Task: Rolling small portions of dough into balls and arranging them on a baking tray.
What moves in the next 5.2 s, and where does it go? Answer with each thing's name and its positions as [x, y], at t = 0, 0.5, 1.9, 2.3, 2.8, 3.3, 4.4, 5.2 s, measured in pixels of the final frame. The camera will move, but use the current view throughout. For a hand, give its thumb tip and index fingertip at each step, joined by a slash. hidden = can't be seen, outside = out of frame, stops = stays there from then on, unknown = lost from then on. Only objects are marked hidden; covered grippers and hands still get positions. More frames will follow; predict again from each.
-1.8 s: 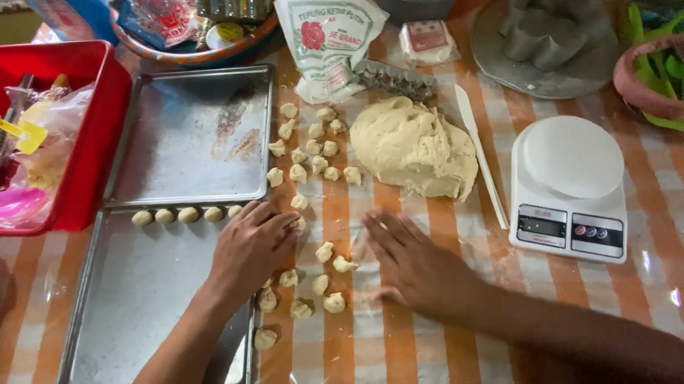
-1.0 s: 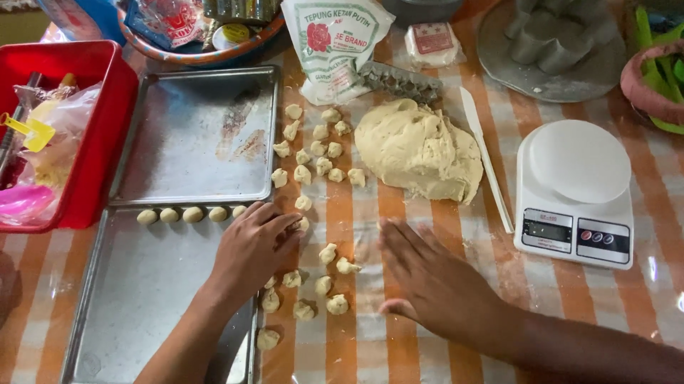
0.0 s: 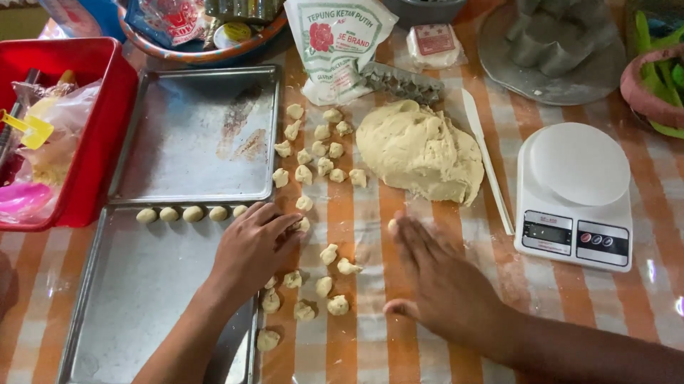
right hand: [380, 311]/[397, 227] [377, 306]/[391, 233] [358, 295]/[361, 225] [364, 283]/[370, 221] [371, 271]/[387, 210] [375, 286]/[390, 218] [368, 276]/[377, 215] [365, 313]/[370, 238]

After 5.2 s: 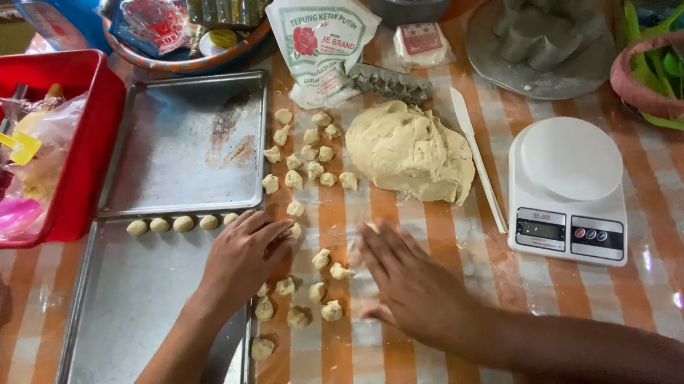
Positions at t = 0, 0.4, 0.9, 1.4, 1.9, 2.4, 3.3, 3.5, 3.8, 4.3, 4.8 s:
right hand: [358, 318]/[358, 242] [363, 300]/[372, 228] [358, 323]/[361, 250] [357, 316]/[348, 243] [357, 287]/[358, 219] [367, 276]/[375, 203] [369, 286]/[379, 218] [364, 296]/[362, 224] [364, 313]/[365, 240] [363, 302]/[357, 227] [362, 289]/[356, 219]

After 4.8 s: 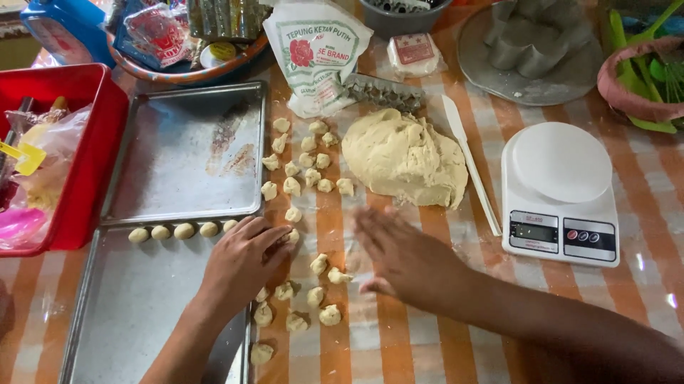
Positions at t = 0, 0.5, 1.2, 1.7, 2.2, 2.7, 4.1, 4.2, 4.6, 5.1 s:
small dough ball: hidden hidden hidden [374, 222] hidden hidden hidden hidden hidden [388, 224]
right hand: [361, 293]/[354, 224] [359, 284]/[360, 215] [361, 311]/[358, 242] [353, 307]/[343, 236] [363, 291]/[357, 228] [366, 287]/[362, 223] [360, 275]/[370, 210] [365, 286]/[381, 217] [371, 290]/[388, 219] [370, 310]/[373, 238]

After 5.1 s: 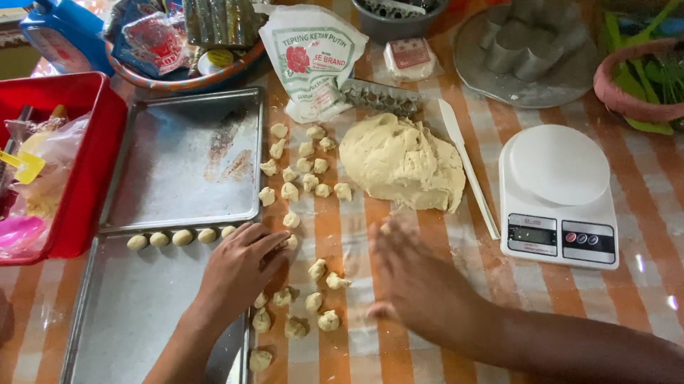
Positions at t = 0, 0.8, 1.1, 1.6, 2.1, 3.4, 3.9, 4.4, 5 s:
right hand: [368, 315]/[370, 243] [382, 294]/[384, 226] [378, 297]/[377, 227] [372, 297]/[383, 229] [367, 319]/[361, 250] [369, 304]/[361, 241] [369, 312]/[365, 249] [367, 297]/[363, 233] [376, 286]/[370, 228]

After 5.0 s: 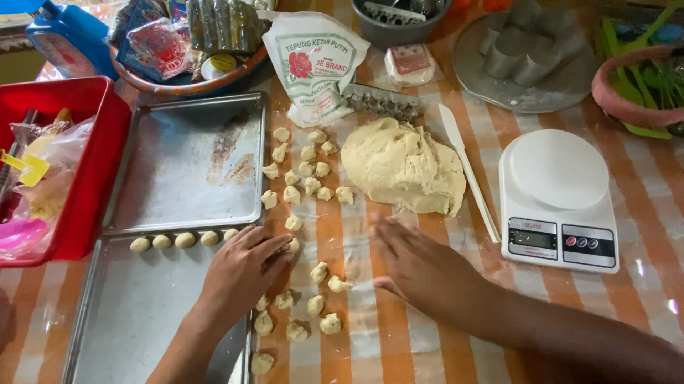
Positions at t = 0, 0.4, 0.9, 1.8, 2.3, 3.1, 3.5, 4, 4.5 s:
right hand: [377, 289]/[371, 231] [379, 289]/[382, 224] [372, 318]/[373, 254] [370, 330]/[362, 254] [360, 293]/[363, 217] [363, 293]/[368, 220] [358, 292]/[361, 215] [373, 305]/[395, 229] [375, 324]/[388, 242]

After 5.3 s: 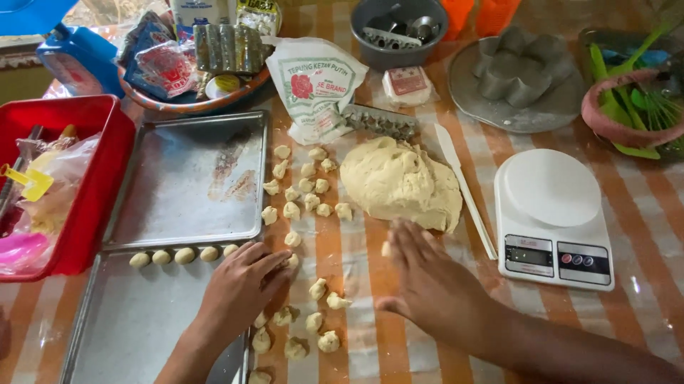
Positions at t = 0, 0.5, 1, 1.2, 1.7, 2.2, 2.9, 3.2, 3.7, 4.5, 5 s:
right hand: [373, 304]/[390, 234] [371, 310]/[389, 237] [370, 327]/[382, 250] [359, 317]/[357, 240] [363, 307]/[365, 239] [372, 310]/[386, 239] [365, 297]/[374, 233] [368, 324]/[367, 260] [362, 336]/[357, 267] [369, 339]/[366, 263] [359, 320]/[351, 253]

